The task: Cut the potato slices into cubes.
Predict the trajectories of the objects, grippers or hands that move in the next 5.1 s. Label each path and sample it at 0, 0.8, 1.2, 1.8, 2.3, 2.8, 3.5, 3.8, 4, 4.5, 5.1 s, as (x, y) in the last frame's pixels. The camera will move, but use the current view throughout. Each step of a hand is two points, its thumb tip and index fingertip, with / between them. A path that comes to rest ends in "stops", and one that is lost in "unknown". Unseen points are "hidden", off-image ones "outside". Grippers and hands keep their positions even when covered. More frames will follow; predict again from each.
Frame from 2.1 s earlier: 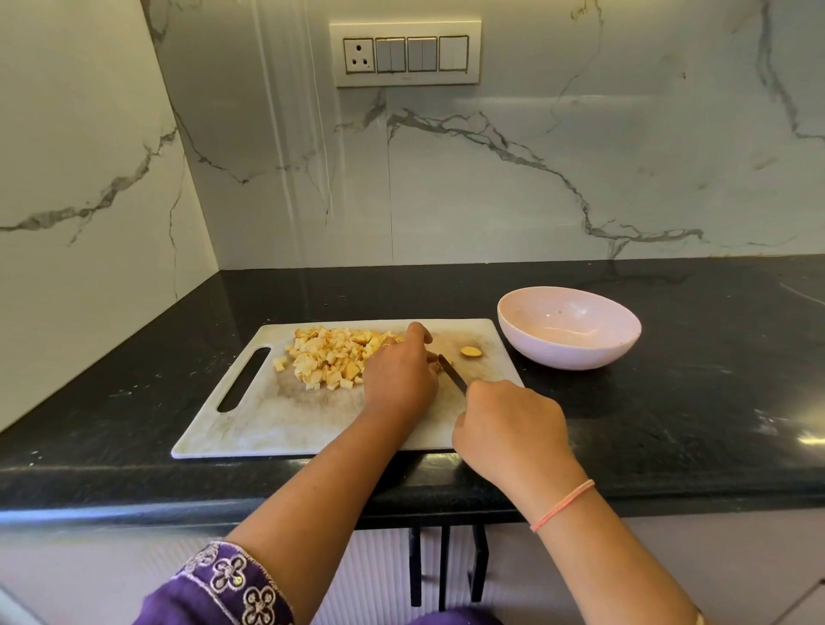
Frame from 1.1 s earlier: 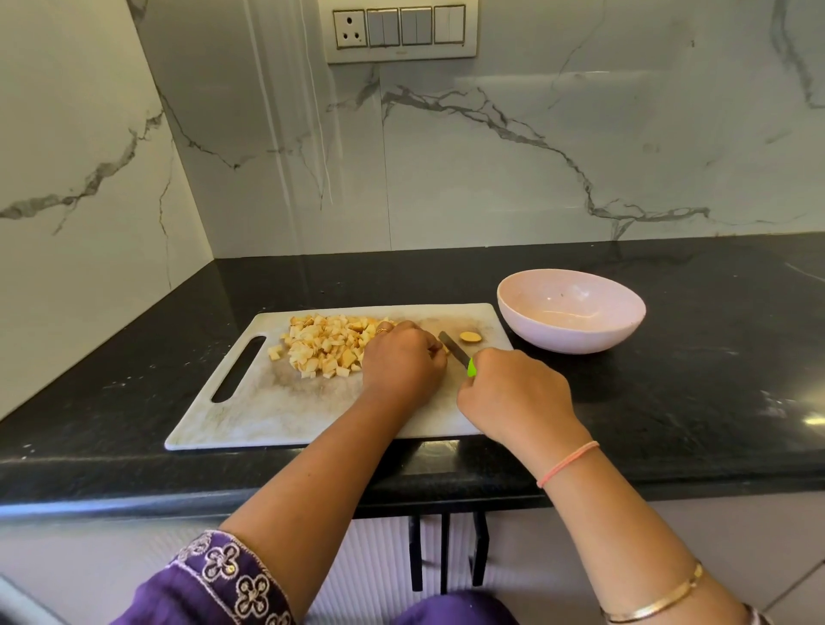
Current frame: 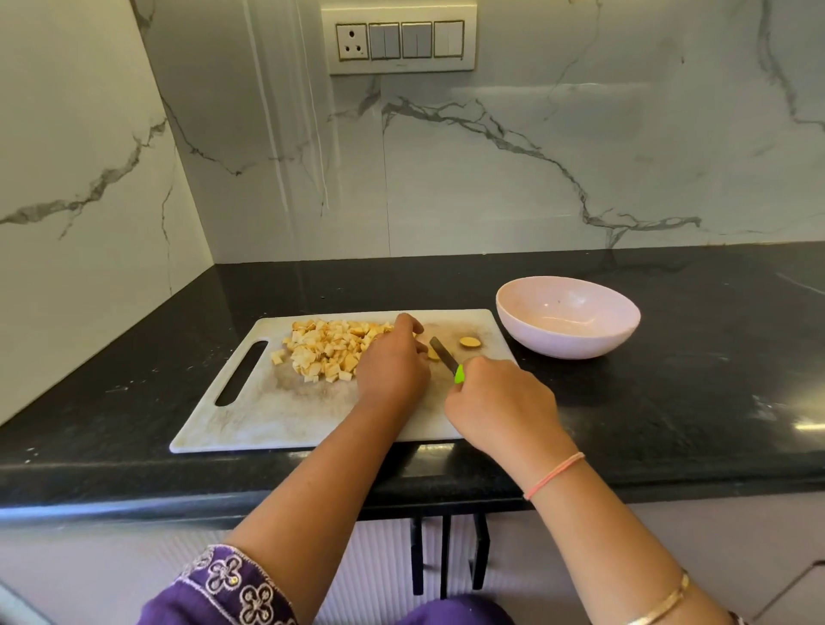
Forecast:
green-handled knife: (459, 374) (437, 376) (443, 377) (499, 371) (495, 381) (469, 372) (467, 374) (474, 380) (488, 393) (504, 369) (508, 359)
left hand: (417, 342)/(415, 322) (403, 344)/(413, 332) (408, 340)/(417, 332) (449, 343)/(420, 322) (443, 350)/(435, 319) (432, 345)/(421, 319) (428, 347)/(419, 327) (427, 346)/(417, 330) (420, 346)/(413, 328) (416, 337)/(421, 339) (407, 328)/(418, 319)
right hand: (454, 374)/(458, 385) (433, 392)/(436, 383) (439, 391)/(438, 389) (500, 379)/(513, 396) (491, 381)/(491, 396) (464, 367)/(462, 368) (463, 371)/(458, 359) (470, 376)/(464, 360) (485, 387)/(476, 368) (501, 368)/(488, 359) (504, 362)/(502, 375)

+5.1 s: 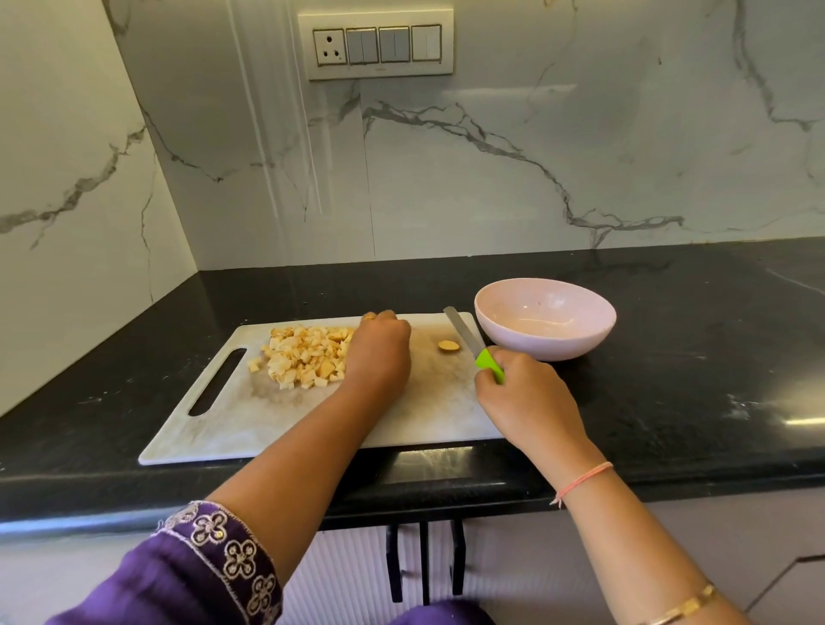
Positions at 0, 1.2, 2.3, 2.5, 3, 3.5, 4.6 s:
green-handled knife: (487, 362) (467, 367) (440, 387) (458, 400) (475, 377) (479, 381) (467, 397)
small round potato slice: (449, 345) (429, 359) stops
left hand: (389, 332)/(401, 323) (421, 354)/(429, 336) (423, 352)/(424, 345) (419, 352)/(425, 339) (435, 348)/(432, 330) (432, 352)/(429, 337) (426, 353)/(420, 343)
right hand: (484, 366)/(481, 379) (461, 366)/(456, 367) (434, 397)/(436, 397) (454, 393)/(461, 401) (474, 379)/(481, 394) (475, 382)/(478, 394) (462, 395)/(467, 399)

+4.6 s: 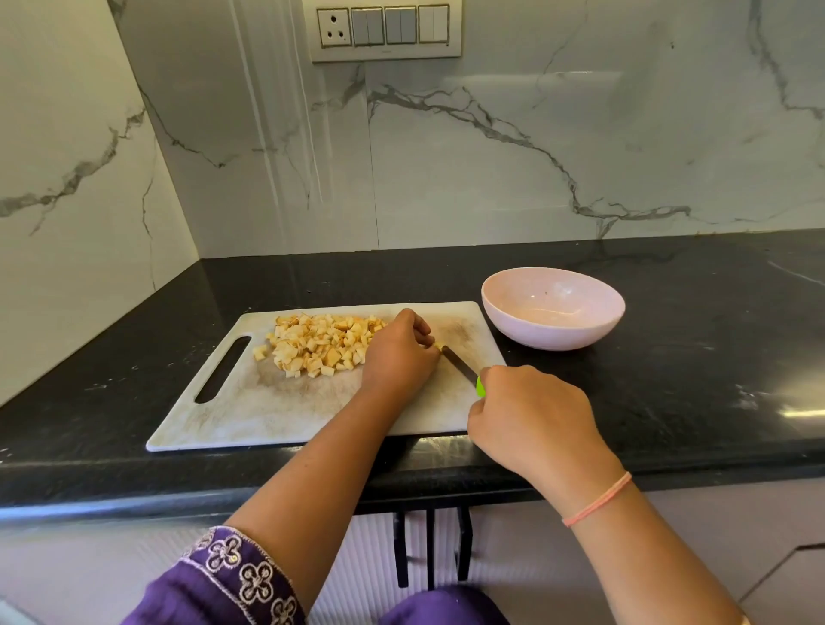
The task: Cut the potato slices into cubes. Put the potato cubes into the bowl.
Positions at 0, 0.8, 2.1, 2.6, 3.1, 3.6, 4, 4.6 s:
green-handled knife: (480, 385) (482, 372) (514, 346) (511, 344) (518, 355) (526, 365) stops
white cutting board: (333, 374) (333, 374) (333, 374) (333, 374) (333, 374) (347, 367) (354, 367) (342, 320)
small round potato slice: (438, 347) (433, 343) hidden hidden (392, 298) stops
left hand: (434, 341)/(428, 331) (415, 337)/(420, 316) (430, 332)/(431, 327) (428, 330)/(431, 320) (418, 324)/(429, 308) (255, 346)/(243, 325) (237, 372)/(233, 368) (240, 325)/(247, 324)
right hand: (474, 384)/(478, 388) (477, 371)/(481, 382) (523, 354)/(512, 340) (515, 353)/(520, 350) (480, 340)/(478, 338) (439, 344)/(449, 335) (433, 364)/(443, 360) (412, 324)/(424, 312)

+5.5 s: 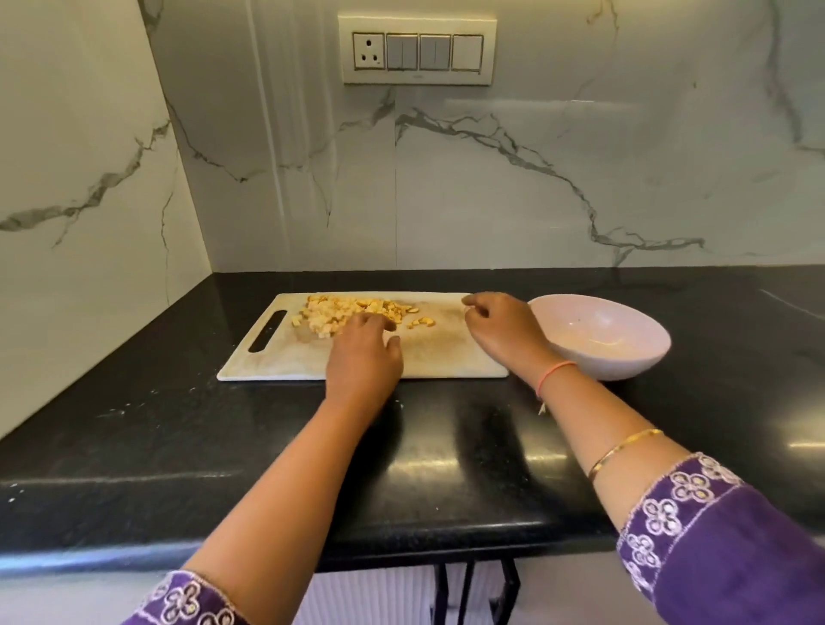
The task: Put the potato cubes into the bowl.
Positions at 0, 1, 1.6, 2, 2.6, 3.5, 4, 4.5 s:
white cutting board: (374, 334) (387, 333) (387, 333) (387, 333) (387, 333) (380, 331) (374, 324) (362, 296)
pink bowl: (601, 336) (605, 342) (480, 361) (385, 407) (384, 422) stops
left hand: (396, 330)/(392, 316) (565, 348)/(547, 329) (406, 337)/(418, 322) (306, 380)/(332, 359) (276, 335)/(298, 359) (261, 338)/(250, 349) (258, 312)/(263, 328) (234, 305)/(240, 310)
right hand: (471, 309)/(462, 298) (665, 350)/(658, 308) (558, 351)/(529, 338) (462, 393)/(437, 354) (477, 351)/(473, 363) (462, 348)/(456, 364) (463, 339)/(459, 354) (458, 297)/(457, 314)

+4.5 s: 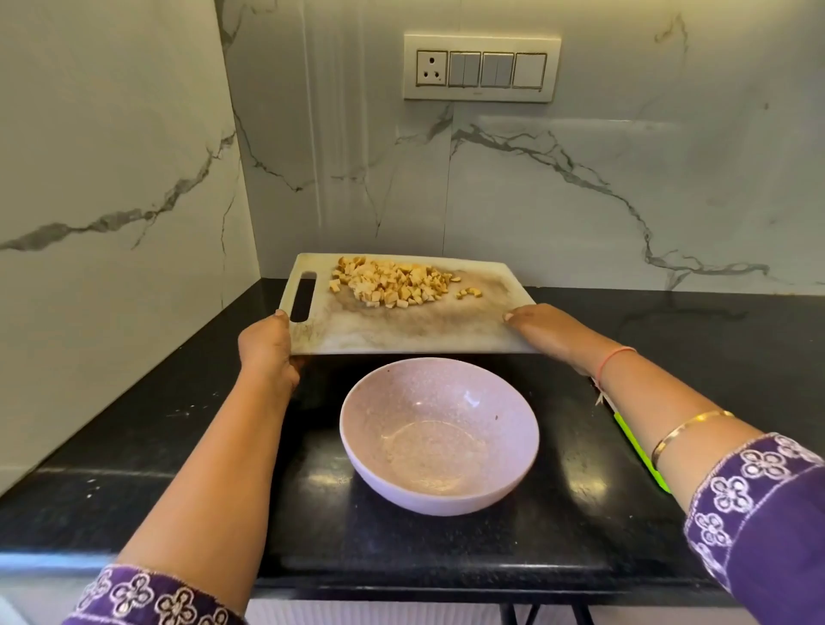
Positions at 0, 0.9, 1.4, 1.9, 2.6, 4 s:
white cutting board: (410, 305) (435, 301) (430, 304) (449, 320) (443, 316) (445, 323)
pile of potato cubes: (391, 282) (406, 275) (385, 274) (398, 288) (397, 286) (388, 291)
left hand: (287, 311)/(290, 315) (278, 310)/(283, 311) (258, 313)/(263, 312) (270, 324)/(274, 321) (270, 333)/(271, 331) (274, 340)/(280, 336)
right hand: (506, 311)/(502, 327) (465, 253)/(484, 246) (408, 274)/(416, 261) (426, 339)/(410, 314) (417, 362)/(388, 335) (402, 321)/(381, 301)

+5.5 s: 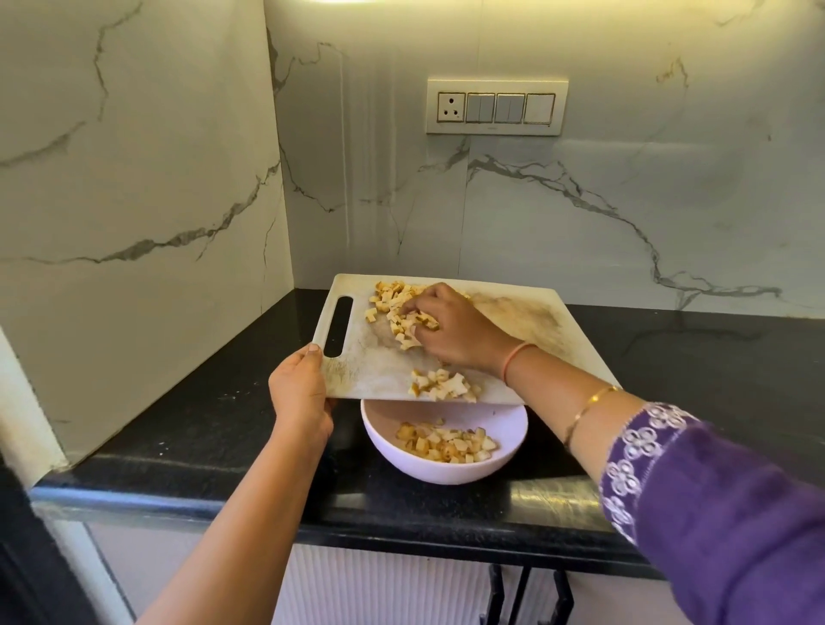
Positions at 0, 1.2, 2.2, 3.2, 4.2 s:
pile of potato cubes: (401, 311) (414, 297) (413, 290) (417, 291) (412, 298)
right hand: (412, 324)/(401, 309) (431, 347)/(416, 328) (392, 331)/(382, 325) (367, 339)/(358, 325) (447, 298)/(444, 268)

